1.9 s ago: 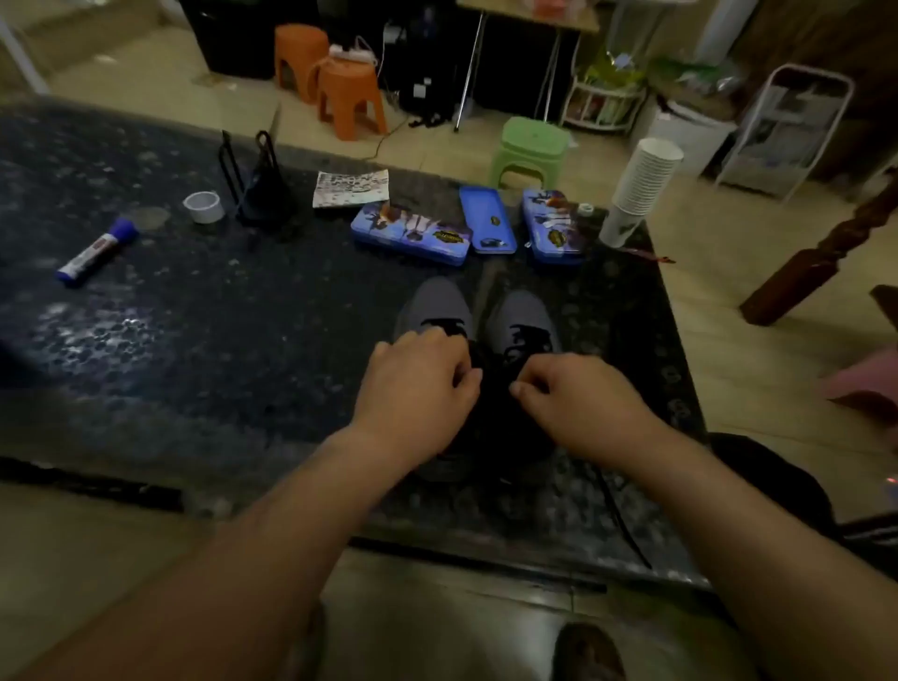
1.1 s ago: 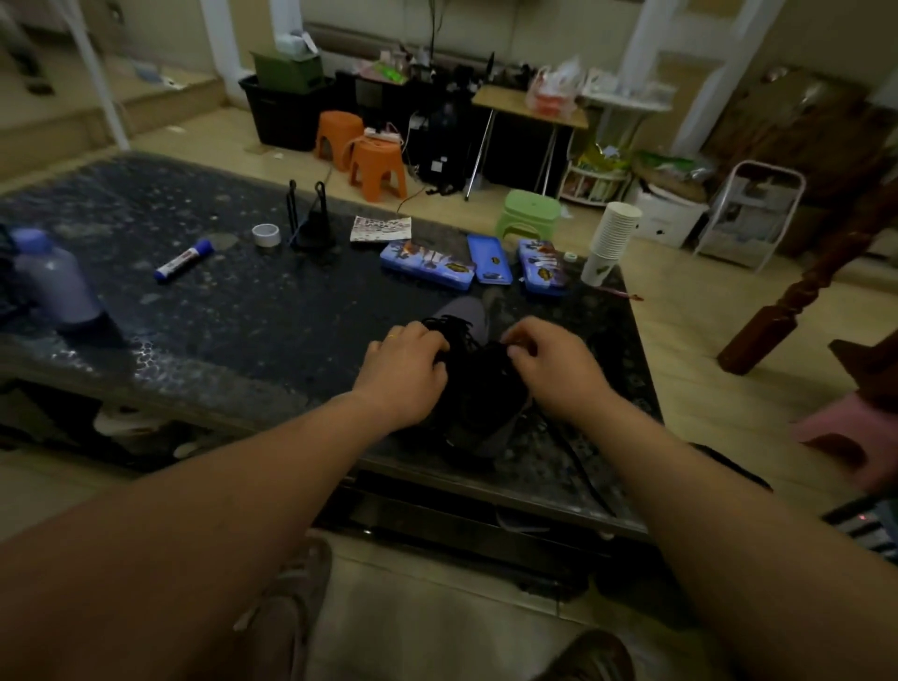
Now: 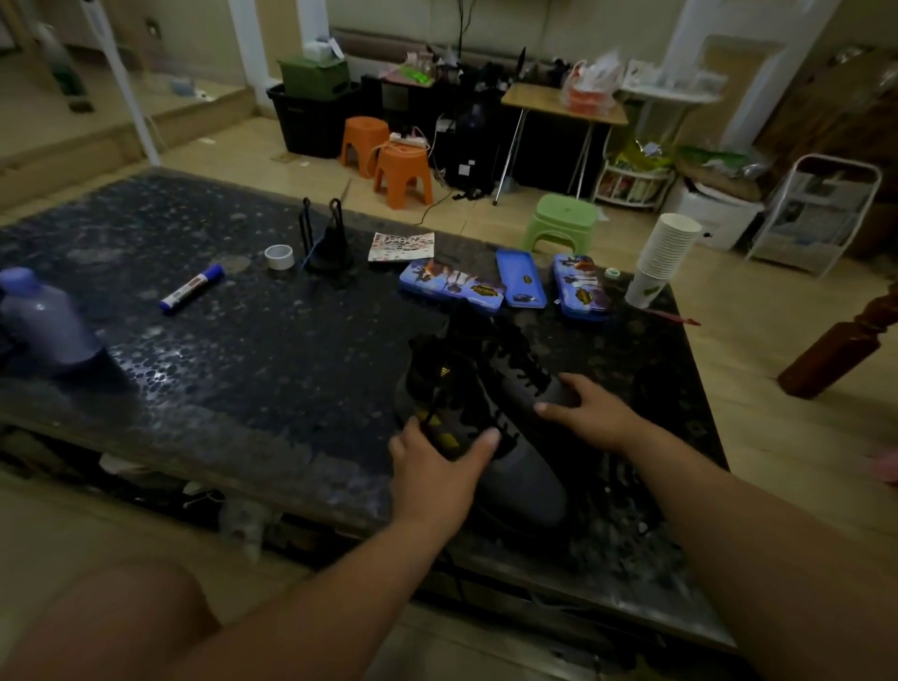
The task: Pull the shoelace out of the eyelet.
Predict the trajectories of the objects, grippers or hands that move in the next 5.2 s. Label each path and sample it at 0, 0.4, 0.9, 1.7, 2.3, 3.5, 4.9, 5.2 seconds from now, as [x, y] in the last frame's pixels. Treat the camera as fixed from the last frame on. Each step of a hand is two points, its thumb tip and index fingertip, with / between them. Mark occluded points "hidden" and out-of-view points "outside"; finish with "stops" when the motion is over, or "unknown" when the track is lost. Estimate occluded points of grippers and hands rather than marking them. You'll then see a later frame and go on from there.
grey sneaker: [522, 376] [525, 365] [541, 433] [539, 471] [541, 467] [549, 490] [557, 488] [559, 490]
grey sneaker: [477, 435] [452, 375] [442, 351] stops
black shoelace: [516, 358] [528, 349] [545, 416] [546, 443] [551, 429] [559, 447] stops
left hand: [481, 416]/[417, 413] [483, 391]/[420, 350] [494, 418]/[472, 386] [524, 455]/[507, 415] [529, 378]/[522, 316] [558, 448]/[532, 382] [541, 420]/[529, 418] [546, 413]/[535, 420]
right hand: [529, 405]/[562, 384] [506, 409]/[560, 393] [511, 479]/[571, 462] [569, 480]/[563, 449] [591, 426]/[618, 361] [579, 452]/[590, 409] [582, 431]/[598, 425] [597, 417]/[607, 433]

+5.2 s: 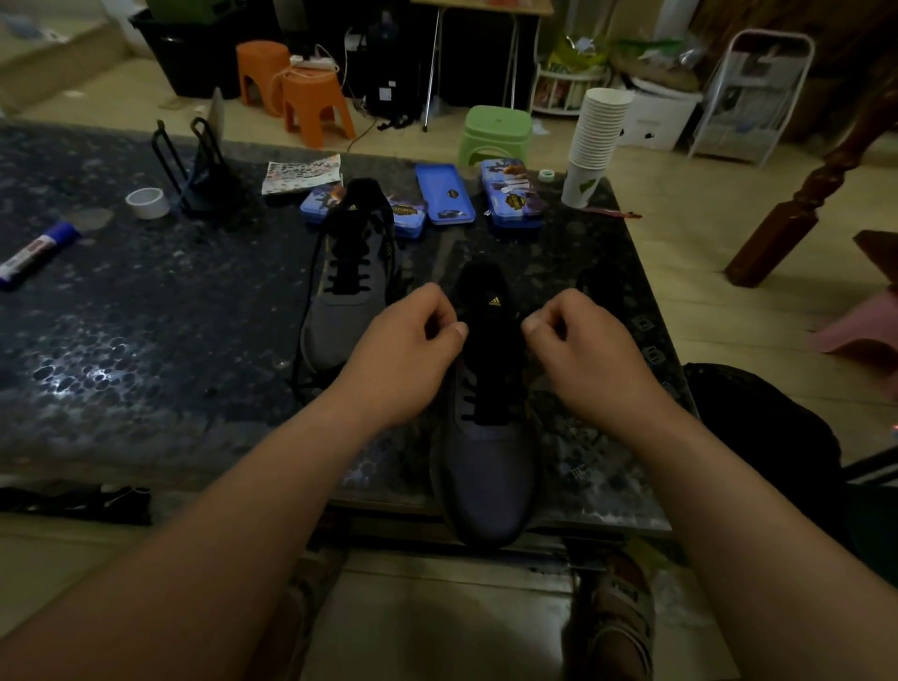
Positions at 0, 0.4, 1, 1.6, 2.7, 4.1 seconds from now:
left hand: [463, 326]/[451, 336] [483, 331]/[464, 332] [435, 319]/[427, 351] [483, 335]/[462, 354] [457, 356]/[435, 369] [422, 377]/[401, 383]
right hand: [524, 321]/[537, 338] [500, 333]/[518, 337] [542, 328]/[553, 348] [518, 338]/[533, 364] [501, 347]/[513, 345] [551, 430]/[569, 443]

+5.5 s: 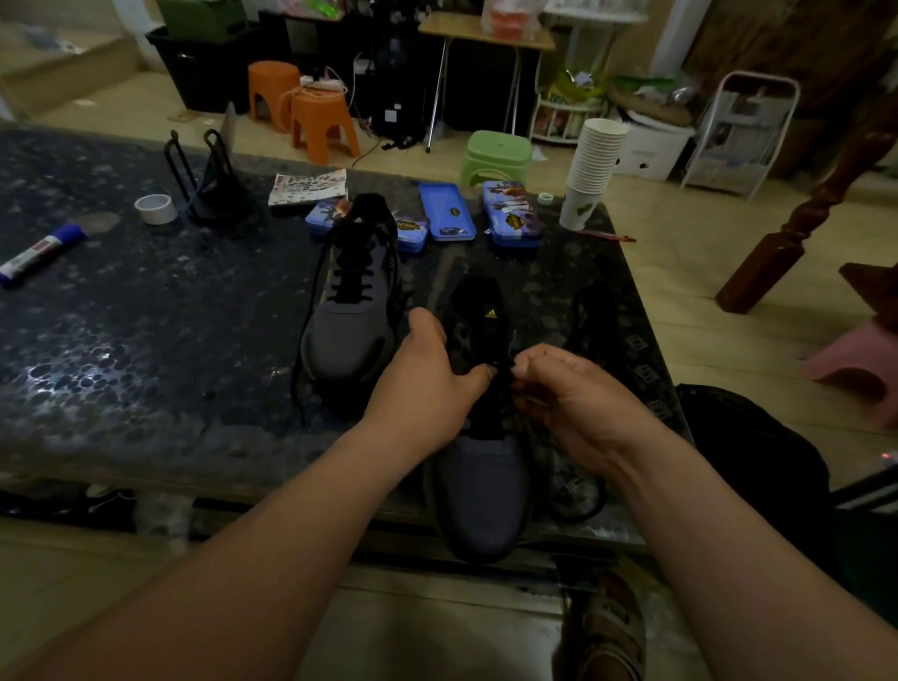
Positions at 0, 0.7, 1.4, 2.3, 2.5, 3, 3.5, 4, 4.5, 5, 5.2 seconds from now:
black shoelace: [502, 386] [503, 384] [498, 377] [460, 370] [470, 379] [462, 378] [461, 383] [469, 383] [482, 371] [484, 368] [488, 363]
left hand: [492, 364]/[444, 342] [490, 367]/[472, 316] [491, 347]/[490, 355] [480, 339]/[484, 371] [473, 362]/[465, 378] [459, 356]/[470, 389] [455, 386]/[456, 407] [480, 357]/[469, 387] [424, 375]/[406, 395] [482, 366]/[444, 353] [484, 357]/[442, 353]
right hand: [511, 372]/[514, 371] [509, 368]/[520, 375] [504, 361]/[520, 369] [444, 383]/[447, 401] [474, 381]/[458, 395] [461, 368]/[471, 393] [482, 360]/[464, 390] [470, 366]/[463, 392] [517, 343]/[520, 339] [487, 344]/[486, 348] [498, 341]/[485, 342]

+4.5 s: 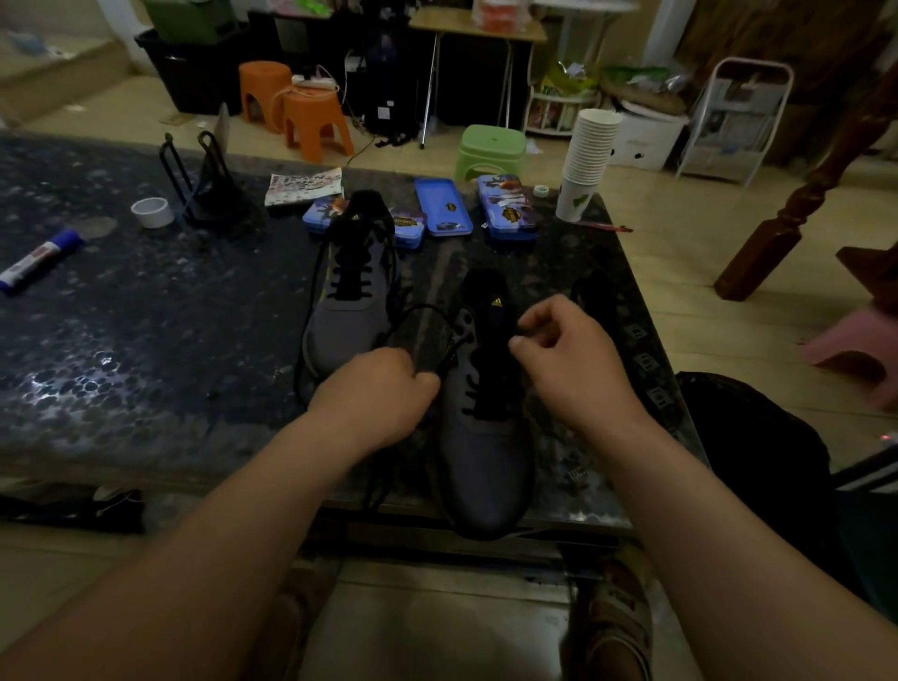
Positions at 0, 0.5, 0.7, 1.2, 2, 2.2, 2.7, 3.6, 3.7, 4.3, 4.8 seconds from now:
black shoelace: [484, 362] [486, 360] [489, 354] [473, 345] [507, 367] [509, 360] [495, 362] [497, 368] [506, 366] [492, 364] [511, 381]
left hand: [427, 369]/[409, 389] [484, 358]/[445, 346] [485, 348]/[444, 346] [460, 334]/[442, 348] [483, 363]/[450, 350] [482, 362]/[452, 349] [484, 363]/[453, 354] [484, 363]/[454, 356] [481, 360]/[449, 356] [488, 361]/[457, 354] [488, 363]/[457, 354]
right hand: [517, 334]/[521, 330] [488, 336]/[487, 340] [498, 332]/[486, 334] [472, 331]/[456, 318] [532, 346]/[531, 336] [538, 329]/[529, 331] [495, 344]/[503, 342] [493, 350]/[512, 366] [520, 353]/[534, 375] [491, 356]/[501, 336] [522, 398]/[538, 408]

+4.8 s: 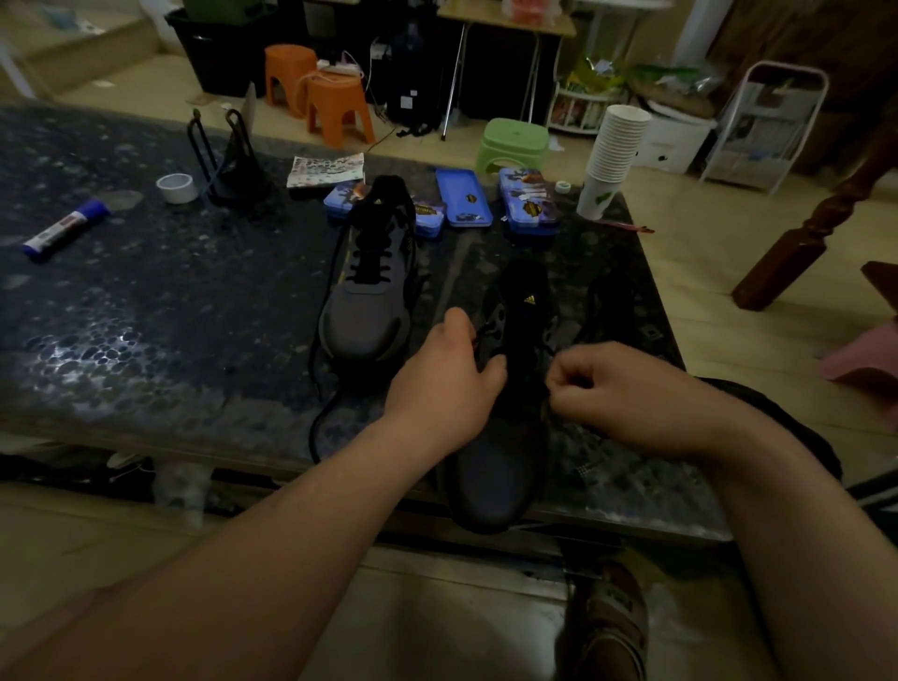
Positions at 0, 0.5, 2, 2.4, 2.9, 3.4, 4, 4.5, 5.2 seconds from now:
grey sneaker: [505, 404] [503, 402] [487, 400] [485, 399] [491, 395] [489, 393] [493, 398] stops
black shoelace: [528, 371] [509, 360] [492, 348] [490, 349] [507, 358] [524, 368] [540, 346] [544, 346] [535, 346]
left hand: [504, 353]/[473, 343] [468, 342]/[472, 342] [489, 347]/[463, 331] [489, 353]/[464, 334] [491, 349]/[466, 336] [475, 326]/[454, 350] [508, 352]/[506, 322] [522, 341]/[524, 327] [525, 336]/[524, 335]
right hand: [538, 389]/[553, 400] [513, 334]/[529, 330] [496, 330]/[506, 325] [498, 334]/[501, 336] [508, 346]/[511, 368] [539, 428]/[556, 443] [544, 320]/[545, 338] [565, 339]/[544, 334] [541, 303]/[539, 347]

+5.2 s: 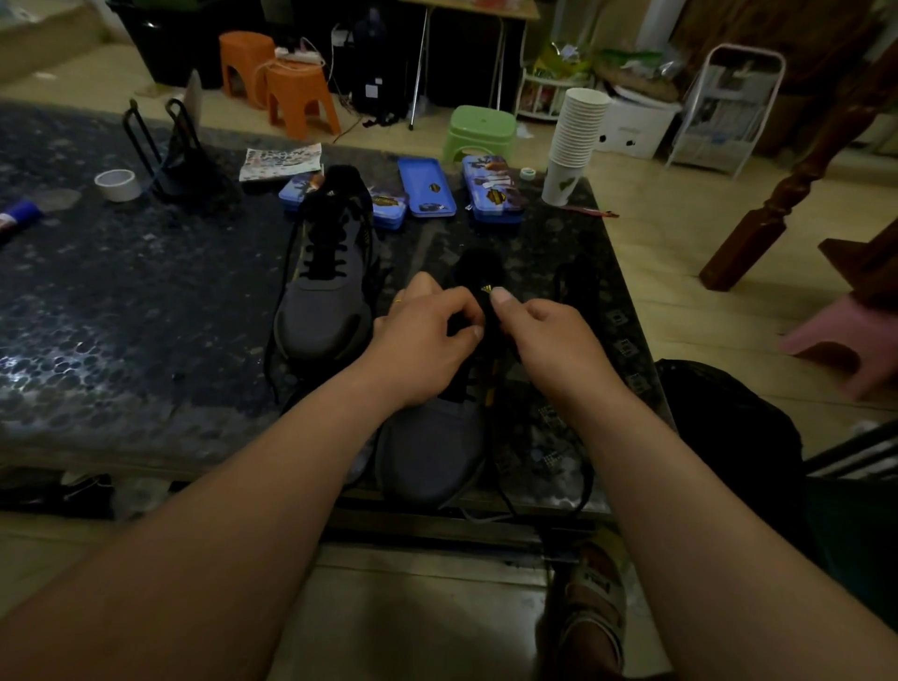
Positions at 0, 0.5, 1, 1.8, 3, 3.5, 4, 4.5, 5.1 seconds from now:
black shoelace: [494, 337] [501, 334] [472, 345] [460, 373] [441, 369] [483, 349] [460, 370] [454, 347] [463, 337]
left hand: [484, 327]/[482, 326] [489, 336]/[477, 324] [446, 337]/[424, 341] [445, 369]/[456, 405] [424, 369]/[429, 394] [470, 340]/[466, 352] [454, 358]/[445, 385] [448, 337]/[425, 324] [457, 335]/[423, 332]
right hand: [498, 293]/[499, 338] [502, 303]/[505, 332] [501, 298]/[506, 332] [477, 351]/[472, 388] [442, 366]/[441, 407] [493, 329]/[502, 356] [502, 307]/[507, 336] [456, 326]/[454, 301] [471, 326]/[458, 327]

